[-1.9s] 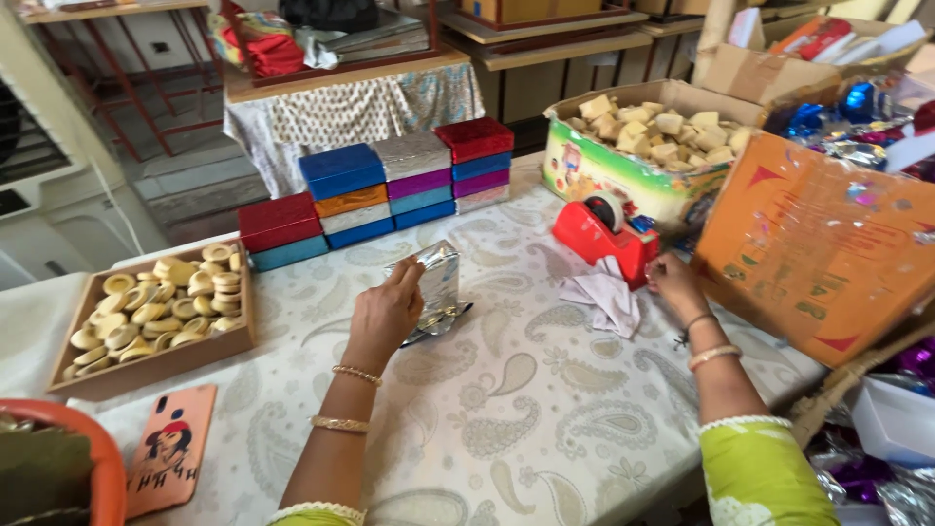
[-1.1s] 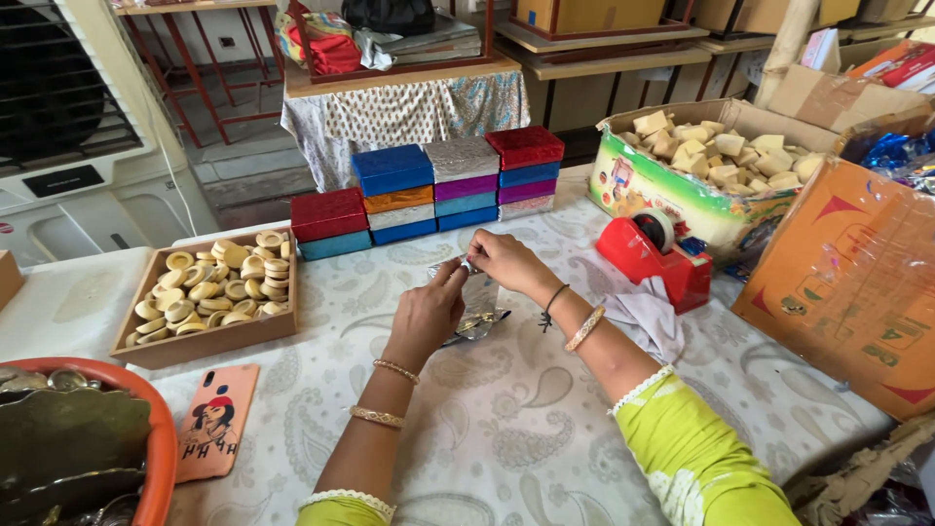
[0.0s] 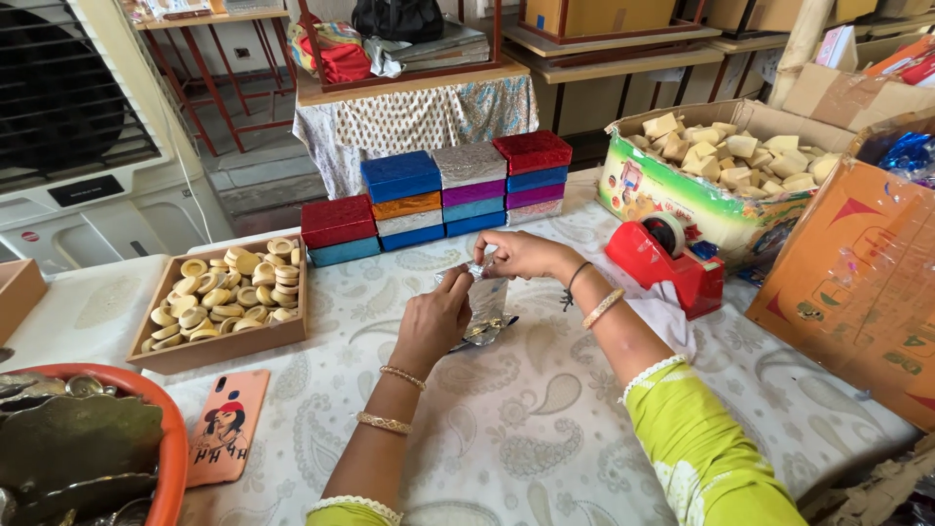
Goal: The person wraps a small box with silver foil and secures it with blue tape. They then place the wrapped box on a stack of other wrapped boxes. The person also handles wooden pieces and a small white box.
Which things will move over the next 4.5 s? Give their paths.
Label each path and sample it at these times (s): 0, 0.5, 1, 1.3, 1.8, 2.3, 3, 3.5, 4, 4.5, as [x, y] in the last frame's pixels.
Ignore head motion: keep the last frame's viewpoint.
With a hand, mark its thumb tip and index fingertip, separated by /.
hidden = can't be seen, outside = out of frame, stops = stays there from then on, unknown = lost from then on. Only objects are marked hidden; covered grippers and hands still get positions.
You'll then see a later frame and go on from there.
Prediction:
small box wrapped in silver foil: [484, 304] [480, 294] [452, 273] [427, 250] [457, 243] [453, 294] [457, 301] stops
left hand: [464, 299]/[467, 281] [467, 288]/[457, 258] [433, 267]/[413, 258] [379, 259]/[373, 268] [425, 276]/[401, 275] [447, 293]/[422, 256] [451, 290]/[429, 277] [455, 291]/[433, 279] [453, 281]/[433, 275] [447, 281]/[433, 283]
right hand: [481, 279]/[482, 263] [498, 271]/[493, 256] [472, 317]/[470, 318] [424, 320]/[420, 308] [478, 263]/[480, 239] [472, 311]/[458, 275] [472, 266]/[465, 263] [470, 276]/[471, 265] [472, 260]/[477, 248] [466, 267]/[474, 234]

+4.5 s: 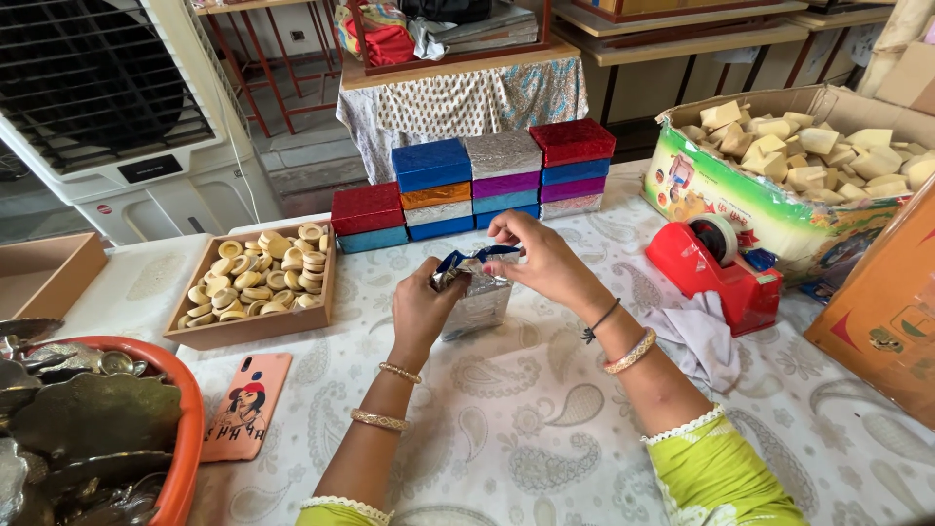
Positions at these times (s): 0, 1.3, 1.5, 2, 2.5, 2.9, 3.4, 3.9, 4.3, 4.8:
right hand: [483, 267]/[494, 233] [487, 264]/[489, 225] [475, 268]/[485, 229] [497, 266]/[496, 231] [477, 277]/[471, 246] [481, 268]/[482, 251] [491, 270]/[491, 247] [476, 268]/[486, 252] [486, 274]/[487, 254] [491, 263]/[486, 243]

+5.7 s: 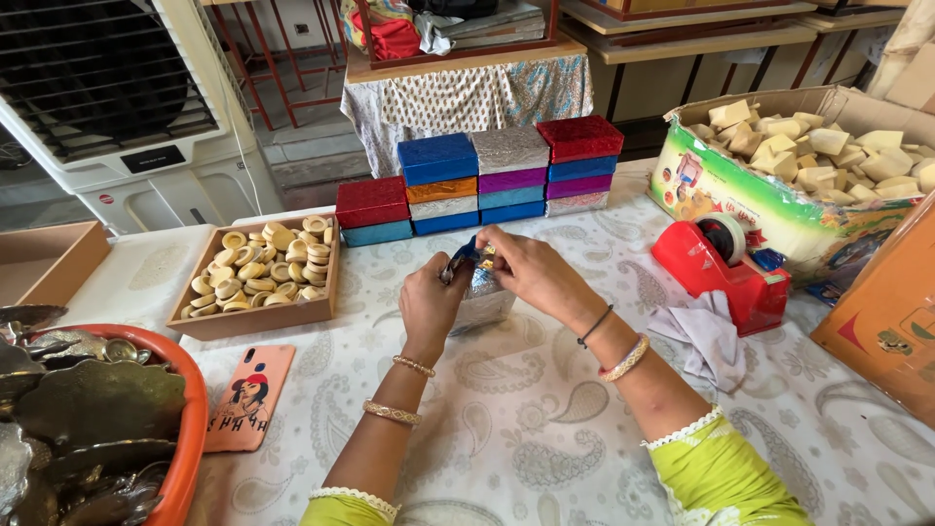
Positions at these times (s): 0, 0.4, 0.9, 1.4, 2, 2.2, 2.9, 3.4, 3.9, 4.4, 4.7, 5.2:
small box wrapped in silver foil: [481, 295] [480, 298] [474, 295] [476, 295] [480, 296] [484, 297] [472, 281] [471, 280] [477, 271] [475, 278] [473, 286] [473, 287]
left hand: [471, 264]/[452, 281] [468, 267]/[452, 280] [456, 262]/[427, 263] [447, 250]/[429, 260] [460, 272]/[455, 263] [464, 271]/[460, 264] [496, 295]/[475, 256] [481, 289]/[473, 259] [480, 289]/[474, 257] [480, 277]/[475, 258] [443, 253]/[430, 236] [448, 262]/[445, 251]
right hand: [494, 273]/[485, 242] [486, 276]/[483, 261] [476, 278]/[470, 268] [486, 279]/[463, 259] [482, 274]/[471, 254] [485, 269]/[478, 245] [495, 254]/[489, 234] [474, 236]/[465, 210] [497, 209]/[499, 204] [476, 249]/[487, 232] [482, 240]/[485, 227] [483, 238]/[474, 219]

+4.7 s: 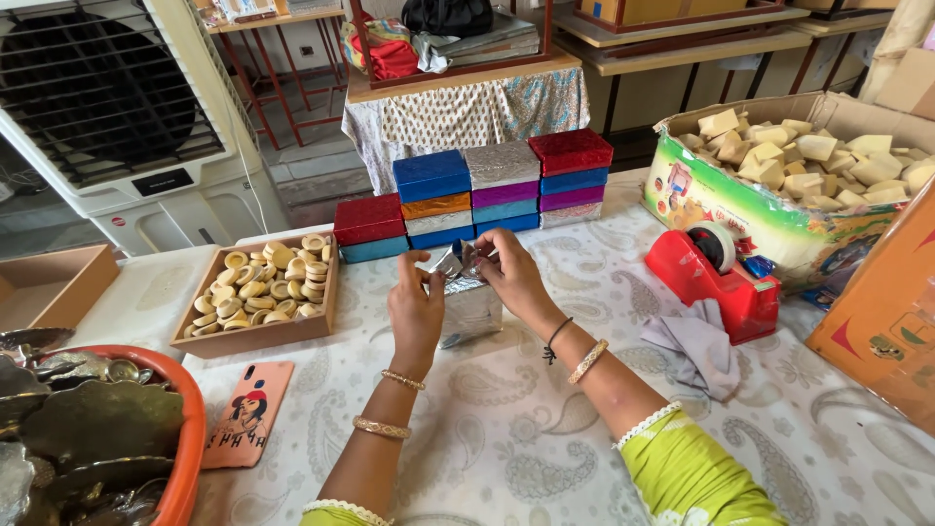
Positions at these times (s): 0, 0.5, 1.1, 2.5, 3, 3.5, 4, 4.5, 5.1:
left hand: [438, 272]/[425, 256] [443, 281]/[440, 270] [445, 281]/[446, 269] [440, 269]/[445, 267] [448, 277]/[449, 267] [448, 285]/[449, 283] [447, 289]/[442, 292] [459, 302]/[467, 282] [459, 296]/[467, 278]
right hand: [476, 259]/[479, 246] [477, 257]/[467, 239] [469, 257]/[462, 246] [467, 265]/[467, 260] [471, 275]/[467, 266] [473, 298]/[473, 284] [475, 303]/[474, 288] [472, 294]/[477, 261] [514, 230]/[527, 215]

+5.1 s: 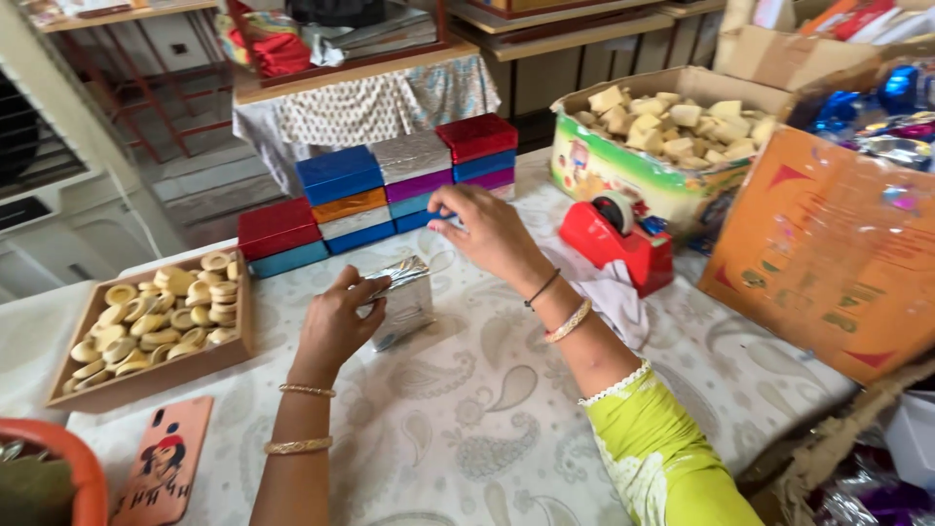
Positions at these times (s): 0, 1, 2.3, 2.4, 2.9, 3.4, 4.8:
right hand: [429, 226]/[439, 209] [646, 231]/[648, 233] [665, 244]/[670, 236] [664, 244]/[666, 241] [664, 261]/[664, 262] [446, 245]/[455, 251] [398, 267]/[410, 246]

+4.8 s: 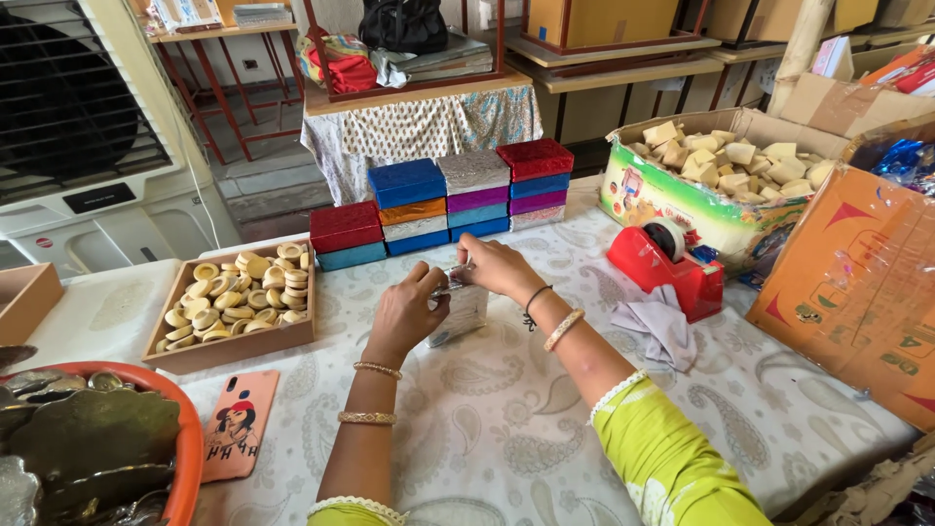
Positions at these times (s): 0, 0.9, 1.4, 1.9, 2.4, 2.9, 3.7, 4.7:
small box wrapped in silver foil: [457, 307] [453, 299] [421, 273] [450, 272] [435, 282] [437, 281] [438, 278] [365, 249]
left hand: [447, 296]/[441, 286] [442, 295]/[425, 270] [436, 302]/[434, 278] [421, 283]/[394, 267] [397, 285]/[391, 290] [405, 286]/[397, 291] [401, 286]/[395, 292] [342, 280]/[356, 251]
right hand: [453, 276]/[466, 257] [480, 255]/[489, 255] [482, 247]/[467, 268] [480, 258]/[479, 254] [483, 251]/[471, 262] [480, 254]/[466, 259] [464, 266]/[471, 253] [471, 296]/[468, 299]

